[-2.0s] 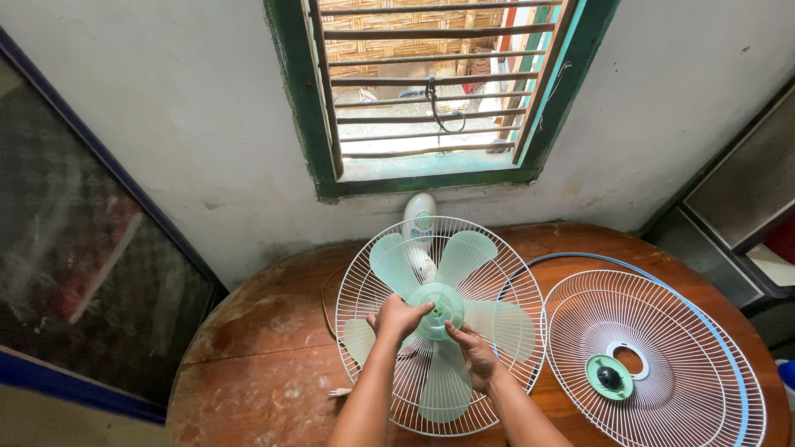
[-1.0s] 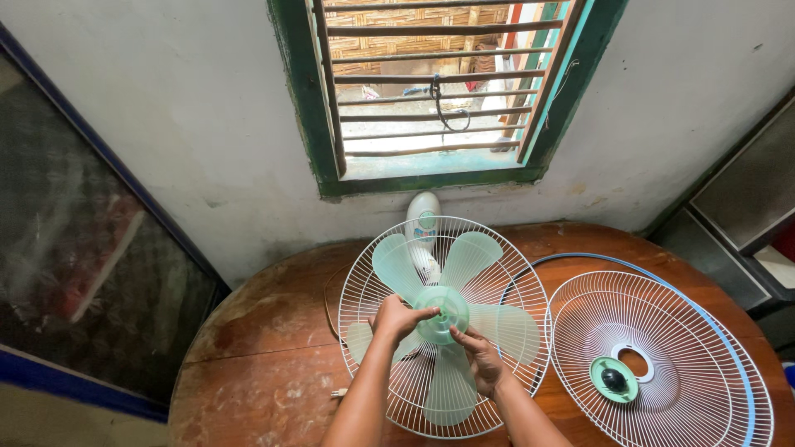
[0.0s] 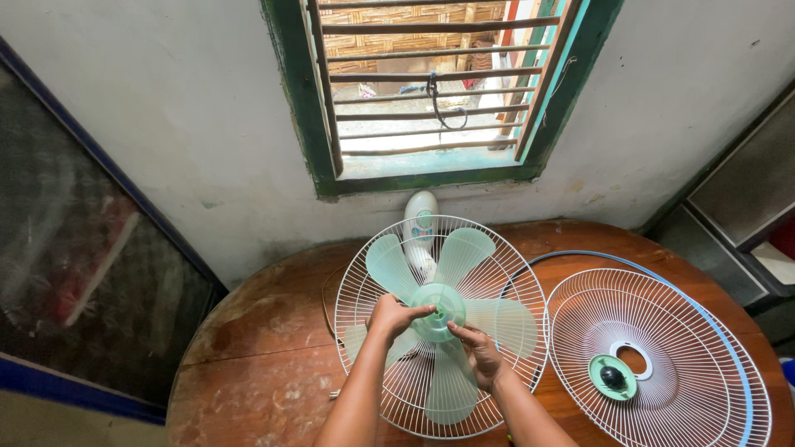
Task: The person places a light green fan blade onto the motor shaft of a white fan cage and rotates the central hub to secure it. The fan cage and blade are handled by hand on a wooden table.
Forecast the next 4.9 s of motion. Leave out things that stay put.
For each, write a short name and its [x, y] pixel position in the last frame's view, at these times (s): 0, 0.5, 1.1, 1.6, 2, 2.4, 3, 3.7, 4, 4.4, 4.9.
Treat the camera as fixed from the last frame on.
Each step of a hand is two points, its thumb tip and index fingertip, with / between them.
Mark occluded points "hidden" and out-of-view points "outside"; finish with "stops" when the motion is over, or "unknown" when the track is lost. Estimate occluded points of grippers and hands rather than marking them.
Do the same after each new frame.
left hand: [434, 312]/[412, 308] [429, 313]/[425, 304] [430, 316]/[426, 303] [430, 314]/[423, 301] [431, 316]/[424, 306] [431, 317]/[427, 301] [434, 322]/[429, 302] [430, 321]/[434, 313] [427, 321]/[432, 310] [427, 322]/[432, 316] [419, 328]/[426, 325]
right hand: [452, 324]/[441, 322] [447, 329]/[447, 347] [452, 325]/[460, 308] [457, 319]/[457, 308] [457, 320]/[451, 308] [459, 314]/[451, 311] [462, 312]/[453, 312] [445, 314]/[458, 277] [434, 350]/[445, 278] stops

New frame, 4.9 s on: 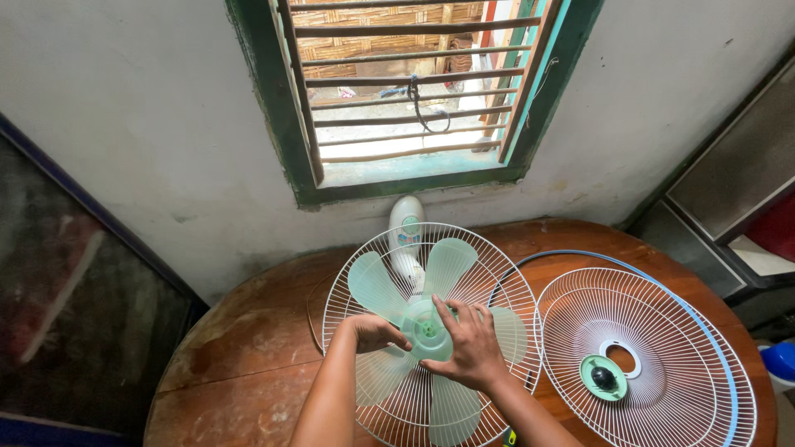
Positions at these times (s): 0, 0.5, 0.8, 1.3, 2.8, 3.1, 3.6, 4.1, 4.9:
left hand: [408, 345]/[416, 340] [408, 347]/[420, 334] [410, 346]/[420, 336] [419, 342]/[426, 327] [431, 328]/[409, 327] stops
right hand: [424, 367]/[434, 292] [428, 366]/[437, 292] [426, 368]/[436, 293] [429, 366]/[437, 292] [435, 329]/[445, 310] [434, 329]/[443, 316] [436, 328]/[449, 318] stops

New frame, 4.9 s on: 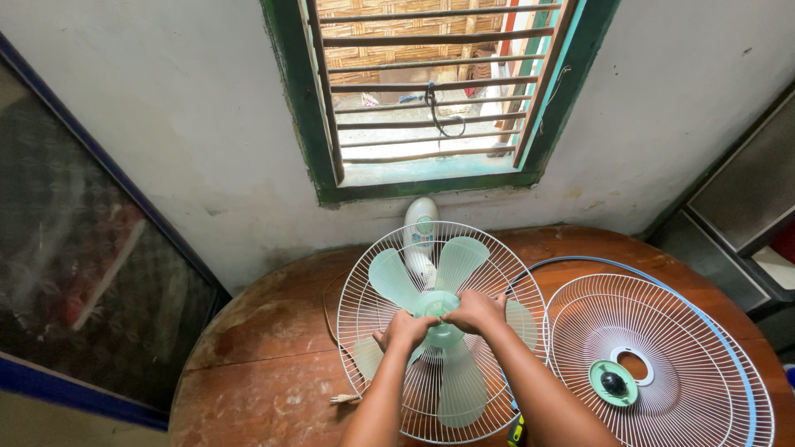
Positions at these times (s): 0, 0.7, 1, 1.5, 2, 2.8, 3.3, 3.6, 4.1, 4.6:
left hand: [440, 320]/[416, 322] [440, 322]/[416, 321] [438, 324]/[421, 315] [436, 328]/[399, 307] [438, 340]/[417, 357] [443, 326]/[424, 334] stops
right hand: [443, 320]/[458, 311] [444, 318]/[456, 309] [444, 325]/[459, 318] [444, 308]/[462, 289] [438, 314]/[438, 291] [444, 315]/[452, 298] stops

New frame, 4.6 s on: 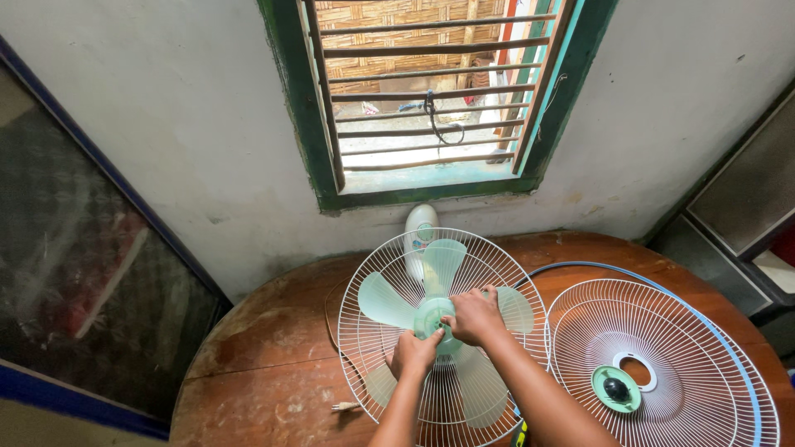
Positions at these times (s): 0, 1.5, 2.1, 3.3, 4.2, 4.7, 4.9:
left hand: [444, 330]/[426, 338] [438, 351]/[424, 357] [438, 334]/[419, 352] [437, 326]/[423, 337] stops
right hand: [444, 320]/[454, 305] [438, 309]/[442, 281] [440, 324]/[445, 296] [442, 322]/[452, 298] stops

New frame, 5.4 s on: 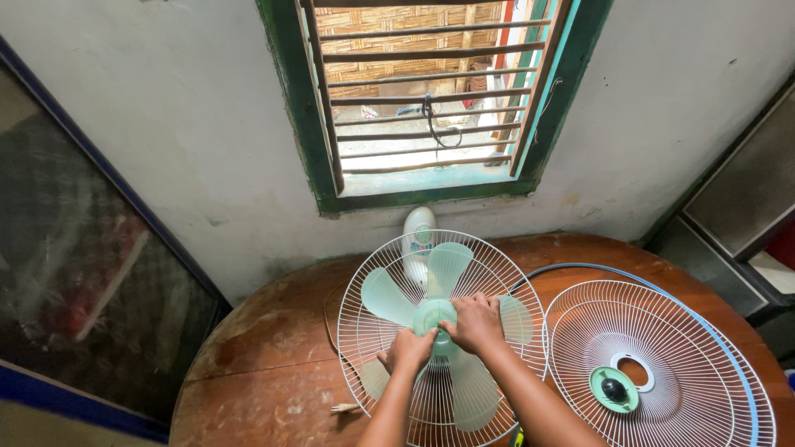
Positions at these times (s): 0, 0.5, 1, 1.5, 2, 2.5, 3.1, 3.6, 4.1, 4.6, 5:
left hand: [437, 328]/[421, 338] [433, 329]/[414, 326] [432, 326]/[415, 311] [425, 340]/[412, 339] [436, 331]/[419, 333] [434, 330]/[419, 335] [435, 333]/[418, 340] [435, 333]/[419, 338] [435, 333]/[420, 339] [433, 332]/[414, 332] [433, 329]/[414, 326]
right hand: [442, 326]/[454, 302] [441, 332]/[461, 314] [449, 312]/[461, 298] [441, 323]/[454, 305] [443, 323]/[453, 308] [443, 322]/[453, 307] [444, 324]/[454, 312] [443, 325]/[454, 313] [444, 325]/[454, 311] [443, 325]/[454, 317] [444, 325]/[463, 324]

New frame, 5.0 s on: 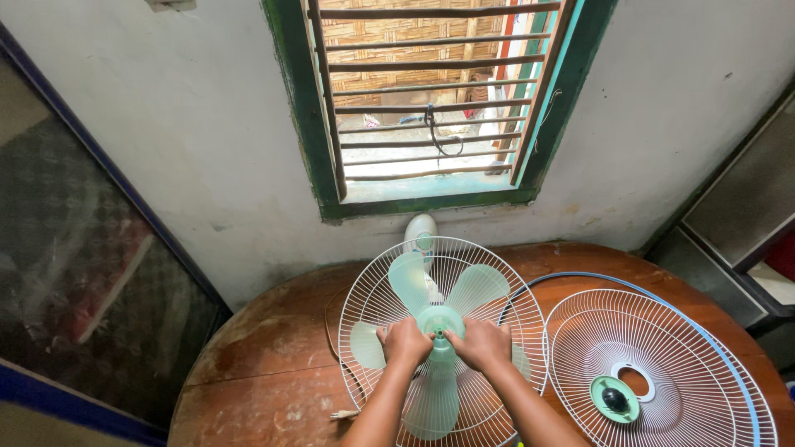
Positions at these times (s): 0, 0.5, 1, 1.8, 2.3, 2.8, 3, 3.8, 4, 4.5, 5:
left hand: [434, 336]/[415, 333] [433, 333]/[422, 305] [432, 344]/[412, 343] [440, 335]/[421, 338] [440, 336]/[422, 343] [438, 336]/[418, 342] stops
right hand: [445, 332]/[464, 332] [453, 324]/[471, 313] [443, 330]/[455, 308] [444, 333]/[457, 322] [444, 334]/[460, 325] [442, 333]/[457, 326] [442, 333]/[457, 325] [442, 334]/[455, 323] [442, 334]/[456, 320] [443, 334]/[457, 321] [444, 334]/[460, 328]

